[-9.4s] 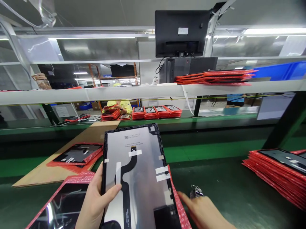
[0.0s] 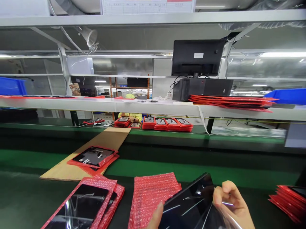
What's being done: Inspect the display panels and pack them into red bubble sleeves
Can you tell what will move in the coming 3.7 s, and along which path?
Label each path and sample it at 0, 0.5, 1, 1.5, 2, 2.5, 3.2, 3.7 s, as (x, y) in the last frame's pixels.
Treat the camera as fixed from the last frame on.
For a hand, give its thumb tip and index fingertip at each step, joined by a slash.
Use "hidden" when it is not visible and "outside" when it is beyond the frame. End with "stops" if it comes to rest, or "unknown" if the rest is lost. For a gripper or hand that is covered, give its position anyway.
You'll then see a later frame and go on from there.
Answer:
black display panel with silver back and clear film: (190, 210) (188, 211) (189, 219) (190, 228) outside outside (192, 221) (189, 220)
right hand: (217, 196)/(225, 194) (211, 191)/(217, 187) unknown

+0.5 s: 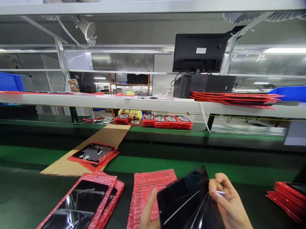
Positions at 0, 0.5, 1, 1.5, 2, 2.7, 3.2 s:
black display panel with silver back and clear film: (189, 207) (190, 214) (191, 224) (193, 226) (194, 227) (192, 217) (189, 216)

